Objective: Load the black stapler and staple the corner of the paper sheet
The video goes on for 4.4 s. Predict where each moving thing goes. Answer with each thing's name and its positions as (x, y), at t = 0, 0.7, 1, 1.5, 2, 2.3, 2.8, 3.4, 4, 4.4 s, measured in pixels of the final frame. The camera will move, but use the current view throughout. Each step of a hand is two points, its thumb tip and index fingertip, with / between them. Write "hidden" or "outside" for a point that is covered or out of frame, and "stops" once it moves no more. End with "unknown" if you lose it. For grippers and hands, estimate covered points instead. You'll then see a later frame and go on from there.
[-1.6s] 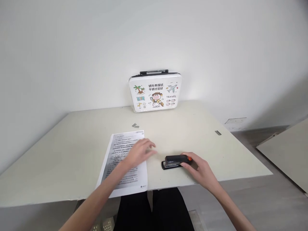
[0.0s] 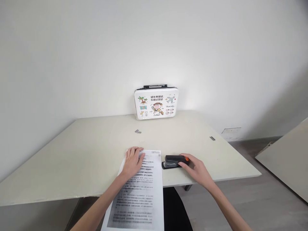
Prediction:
printed paper sheet: (137, 189) (140, 193) (146, 195) (146, 198) (146, 198) (146, 198) (147, 198) stops
left hand: (143, 154)/(144, 151) (146, 157)/(147, 155) (150, 161)/(150, 157) (162, 178)/(167, 167) (164, 184)/(171, 173) (165, 184)/(172, 173) stops
right hand: (181, 162)/(179, 157) (181, 162)/(179, 157) (181, 162)/(179, 158) (175, 147)/(171, 150) (164, 146)/(163, 152) (164, 147)/(163, 152) (163, 148)/(163, 153) (165, 147)/(165, 152) (164, 150)/(165, 154) (164, 150)/(164, 153)

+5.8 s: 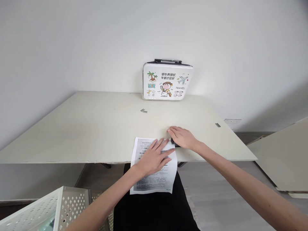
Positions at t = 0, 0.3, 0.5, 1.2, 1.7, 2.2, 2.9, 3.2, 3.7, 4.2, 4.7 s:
black stapler: (177, 143) (181, 141) (183, 140) (184, 140) (184, 139) (184, 139) (188, 136) (196, 133) (206, 131) (200, 126) (159, 131)
printed paper sheet: (154, 165) (154, 165) (154, 163) (150, 165) (148, 164) (148, 158) (151, 157) (173, 143) (196, 128) stops
left hand: (171, 159)/(176, 150) (172, 159)/(177, 150) (172, 159)/(176, 149) (165, 158)/(169, 147) (160, 145)/(163, 136) (158, 137)/(161, 128) (135, 159)/(142, 144) (161, 145)/(163, 134) (179, 129)/(178, 124) (160, 140)/(161, 133) (138, 139)/(140, 132)
right hand: (170, 131)/(167, 133) (169, 132)/(166, 130) (169, 132)/(167, 129) (192, 133)/(189, 140) (192, 131)/(186, 137) (192, 130)/(186, 137) (188, 138)/(187, 135) (198, 132)/(195, 131) (207, 130)/(203, 131) (201, 126)/(198, 125) (158, 134)/(159, 131)

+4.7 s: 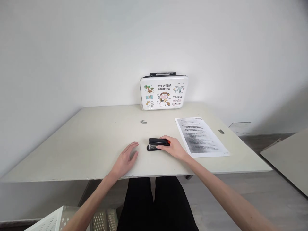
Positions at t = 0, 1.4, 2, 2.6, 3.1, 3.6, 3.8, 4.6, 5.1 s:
black stapler: (158, 144) (158, 144) (157, 145) (156, 149) (155, 150) (158, 145) (153, 144) (135, 126) (135, 124)
wide silver staple strip: hidden hidden hidden hidden (139, 147) (138, 150) (137, 152) (122, 153) (124, 152)
left hand: (138, 152)/(139, 145) (131, 147)/(133, 143) (118, 144)/(125, 144) (137, 141)/(143, 140) (140, 141)/(142, 139) (142, 146)/(144, 139) (144, 149)/(147, 143) (121, 145)/(127, 140) (123, 144)/(131, 140)
right hand: (157, 146)/(158, 143) (168, 140)/(164, 142) (164, 143)/(162, 143) (166, 152)/(159, 149) (168, 154)/(158, 154) (166, 149)/(163, 144) (158, 148)/(158, 143) (137, 127)/(139, 123) (124, 156)/(119, 150)

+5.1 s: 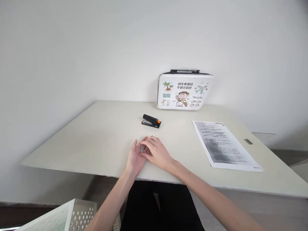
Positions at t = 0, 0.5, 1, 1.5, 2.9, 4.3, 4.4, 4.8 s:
black stapler: (151, 121) (151, 121) (151, 121) (151, 121) (151, 121) (161, 124) (172, 132) (206, 152)
printed paper sheet: (222, 144) (222, 144) (222, 144) (222, 144) (165, 162) (146, 158) (150, 149) (150, 149)
wide silver staple strip: (142, 149) (179, 148) (216, 147) (254, 146) stops
left hand: (139, 140)/(147, 137) (142, 139)/(148, 135) (141, 140)/(146, 137) (142, 141)/(146, 138) (149, 160)/(150, 151) (130, 155)/(134, 147) (131, 155)/(134, 146) (136, 153)/(138, 140)
right hand: (140, 153)/(136, 146) (218, 140)/(219, 135) (251, 146)/(254, 145) (251, 152)/(255, 147) (193, 169)/(186, 163) (163, 127)/(163, 122) (174, 134)/(175, 129) (209, 153)/(203, 147)

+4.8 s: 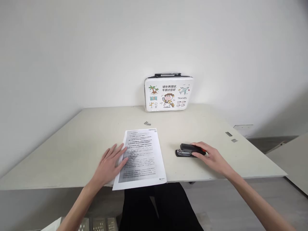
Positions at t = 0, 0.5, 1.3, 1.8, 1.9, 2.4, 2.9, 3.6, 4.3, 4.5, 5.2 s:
small silver staple strip: (148, 124) (148, 124) (148, 124) (148, 124) (148, 124) (155, 127) (164, 131) (174, 148) (175, 149) hidden hidden
left hand: (126, 160)/(128, 147) (125, 153)/(125, 142) (184, 152)/(182, 148) (174, 152)/(172, 149) (167, 144)/(166, 141) (150, 121)/(150, 123) (165, 132)/(166, 131) (177, 149)/(178, 149) (177, 150)/(177, 150) (174, 154)/(174, 153) (187, 158)/(181, 153)
right hand: (194, 151)/(189, 146) (203, 144)/(195, 143) (205, 142)/(197, 140) (202, 143)/(196, 143) (202, 143)/(195, 143) (202, 141)/(195, 141) (202, 142)/(195, 141) (202, 142)/(195, 141) (202, 142)/(195, 142) (198, 148)/(193, 145) (194, 154)/(193, 150)

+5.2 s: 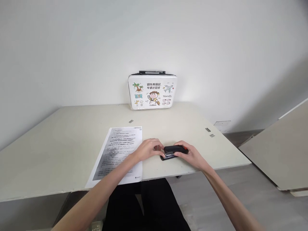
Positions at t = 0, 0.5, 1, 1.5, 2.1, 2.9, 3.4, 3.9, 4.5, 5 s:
printed paper sheet: (119, 155) (121, 157) (127, 185) (134, 195) (139, 196) (142, 200) (140, 196) (141, 190) stops
left hand: (167, 157)/(163, 152) (130, 133)/(127, 130) (141, 147)/(138, 142) (147, 153)/(144, 150) (155, 175)/(161, 162) (158, 177)/(164, 164) (161, 178)/(166, 164) (162, 180)/(167, 163) stops
right hand: (174, 153)/(174, 149) (174, 153)/(173, 149) (173, 154)/(173, 150) (173, 155)/(173, 151) (167, 142)/(164, 141) (161, 139)/(158, 144) (162, 138)/(159, 142) (162, 138)/(158, 142) (160, 140)/(159, 144) (159, 141)/(159, 145)

